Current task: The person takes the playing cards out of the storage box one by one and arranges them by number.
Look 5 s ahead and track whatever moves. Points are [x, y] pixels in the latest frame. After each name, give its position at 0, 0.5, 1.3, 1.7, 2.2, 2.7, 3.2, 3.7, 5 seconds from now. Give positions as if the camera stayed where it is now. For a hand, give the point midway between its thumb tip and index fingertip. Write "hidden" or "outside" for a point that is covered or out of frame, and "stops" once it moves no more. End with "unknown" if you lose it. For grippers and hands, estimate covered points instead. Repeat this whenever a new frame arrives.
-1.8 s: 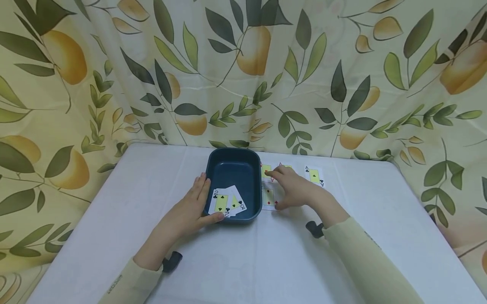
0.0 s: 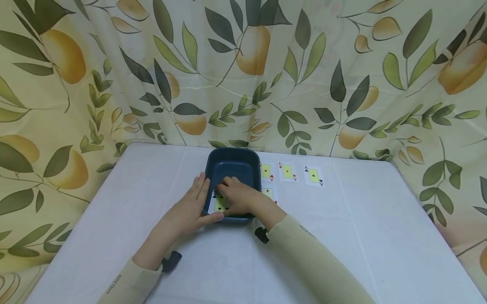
queen of clubs card: [221, 203] [222, 202] [239, 186] [252, 182] [268, 183] [284, 186] [292, 192] [294, 197] hidden
right hand: [225, 201] [226, 199] [242, 185] [256, 181] [272, 183] [286, 187] [295, 192] [298, 196] [272, 187]

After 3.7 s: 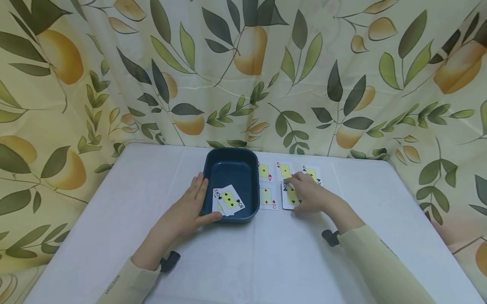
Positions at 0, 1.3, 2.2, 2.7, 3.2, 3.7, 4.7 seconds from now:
ten of spades card: [229, 200] [229, 200] [229, 200] [227, 201] [227, 203] [228, 202] [235, 192]
right hand: [296, 195] [270, 186] [235, 198] [231, 203] [229, 205] [228, 206] [238, 192]

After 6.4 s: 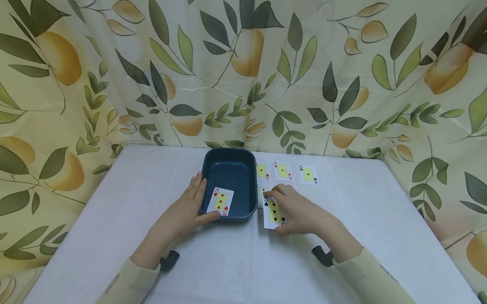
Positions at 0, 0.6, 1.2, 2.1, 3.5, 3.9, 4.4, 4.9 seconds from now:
ten of spades card: [275, 212] [271, 222] [269, 225] stops
ten of hearts card: [220, 202] [220, 202] [220, 202] [220, 202] [218, 202] [219, 201] [224, 199] [233, 189]
right hand: [276, 212] [273, 222] [271, 225] [259, 196] [223, 203] [220, 203] [226, 199] [238, 190]

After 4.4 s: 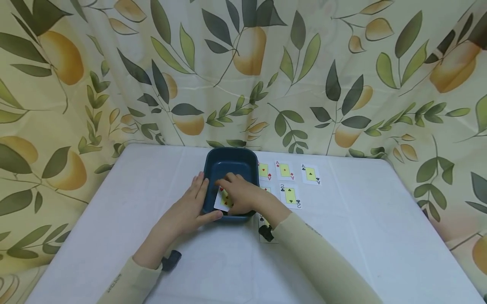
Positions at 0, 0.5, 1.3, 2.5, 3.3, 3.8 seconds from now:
ten of hearts card: [226, 198] [235, 189] [255, 189] [288, 207] [298, 220] [296, 226]
right hand: [228, 199] [240, 190] [260, 190] [293, 207] [302, 219] [302, 224]

